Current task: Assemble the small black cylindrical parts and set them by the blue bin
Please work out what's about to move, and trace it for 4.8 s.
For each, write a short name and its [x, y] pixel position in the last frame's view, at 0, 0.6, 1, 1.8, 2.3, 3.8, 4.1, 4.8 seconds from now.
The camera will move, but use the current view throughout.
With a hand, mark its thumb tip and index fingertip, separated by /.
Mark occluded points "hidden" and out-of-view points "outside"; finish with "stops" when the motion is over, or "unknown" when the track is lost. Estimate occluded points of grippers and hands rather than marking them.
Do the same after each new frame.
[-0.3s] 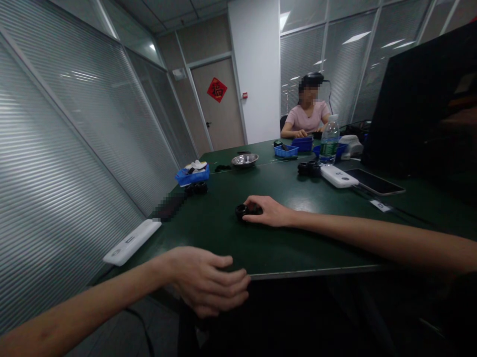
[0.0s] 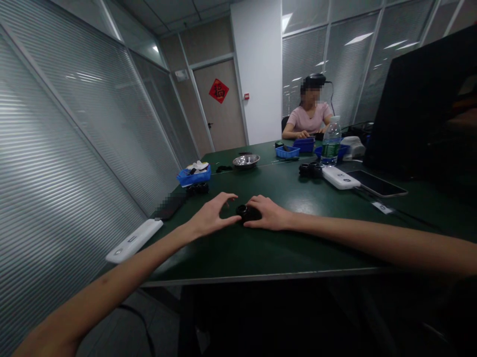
black ring cap: [243, 209] [235, 202] [199, 189] hidden hidden hidden hidden hidden
small black cylindrical part: [243, 214] [235, 206] [198, 193] hidden hidden hidden hidden hidden
small black cylindrical part: hidden hidden hidden hidden hidden [315, 171] [299, 181] [245, 216]
left hand: [239, 218]/[239, 199] [241, 211]/[236, 204] [204, 199]/[196, 195] [214, 205]/[208, 199] [211, 203]/[205, 200] [215, 206]/[214, 201] [218, 204]/[217, 201] [246, 226]/[246, 215]
right hand: [246, 226]/[246, 211] [245, 224]/[243, 209] [246, 222]/[244, 212] [246, 222]/[243, 212] [246, 222]/[243, 212] [319, 171]/[319, 170] unknown

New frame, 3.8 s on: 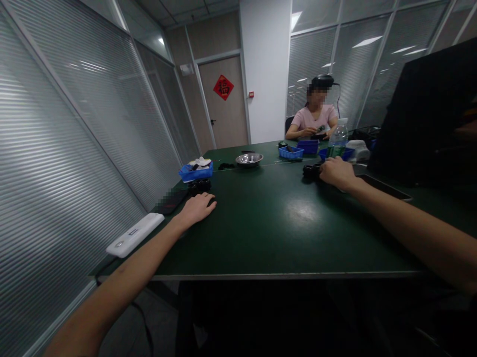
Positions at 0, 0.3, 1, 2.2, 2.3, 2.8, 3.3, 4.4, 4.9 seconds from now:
small black cylindrical part: [319, 173] [303, 182] [248, 214] stops
left hand: [216, 203]/[215, 198] [220, 201]/[218, 198] [248, 224]/[249, 213] stops

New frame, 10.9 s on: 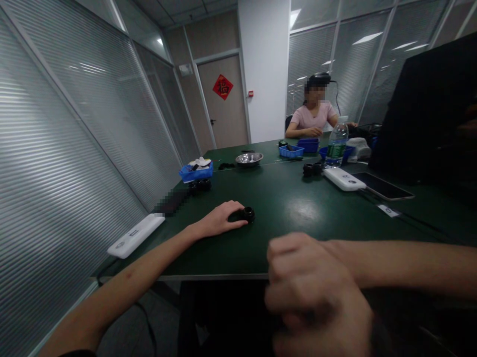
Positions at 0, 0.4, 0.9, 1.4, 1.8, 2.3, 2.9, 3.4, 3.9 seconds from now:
right hand: [276, 330]/[280, 314] [246, 225]/[254, 212] [251, 220]/[253, 209] [256, 214]/[257, 208] [252, 218]/[252, 206] [261, 216]/[252, 203] [253, 219]/[250, 201] [253, 218]/[249, 197] [250, 218]/[248, 195]

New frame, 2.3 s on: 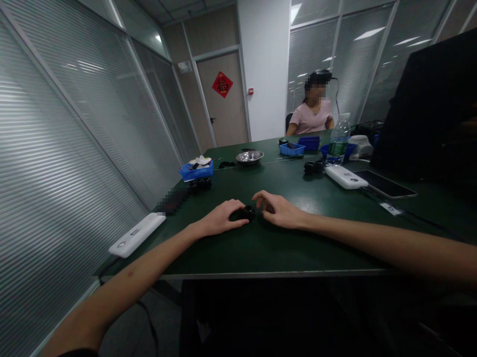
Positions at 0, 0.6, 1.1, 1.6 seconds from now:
right hand: [262, 215]/[254, 202] [255, 217]/[251, 200] stops

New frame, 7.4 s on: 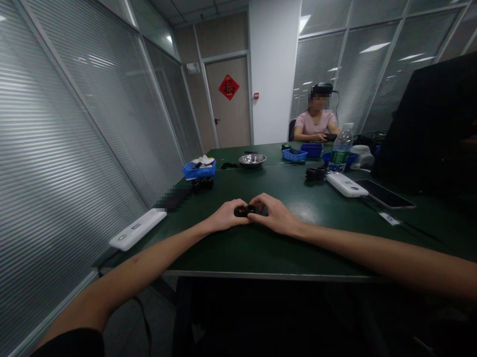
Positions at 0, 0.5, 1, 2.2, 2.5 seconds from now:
small black cylindrical part: [243, 210] [242, 211] [242, 211] [236, 205] [236, 203]
left hand: [252, 221]/[250, 212] [252, 221]/[250, 212] [253, 221]/[249, 212] [243, 211]/[240, 202] [244, 209]/[239, 202]

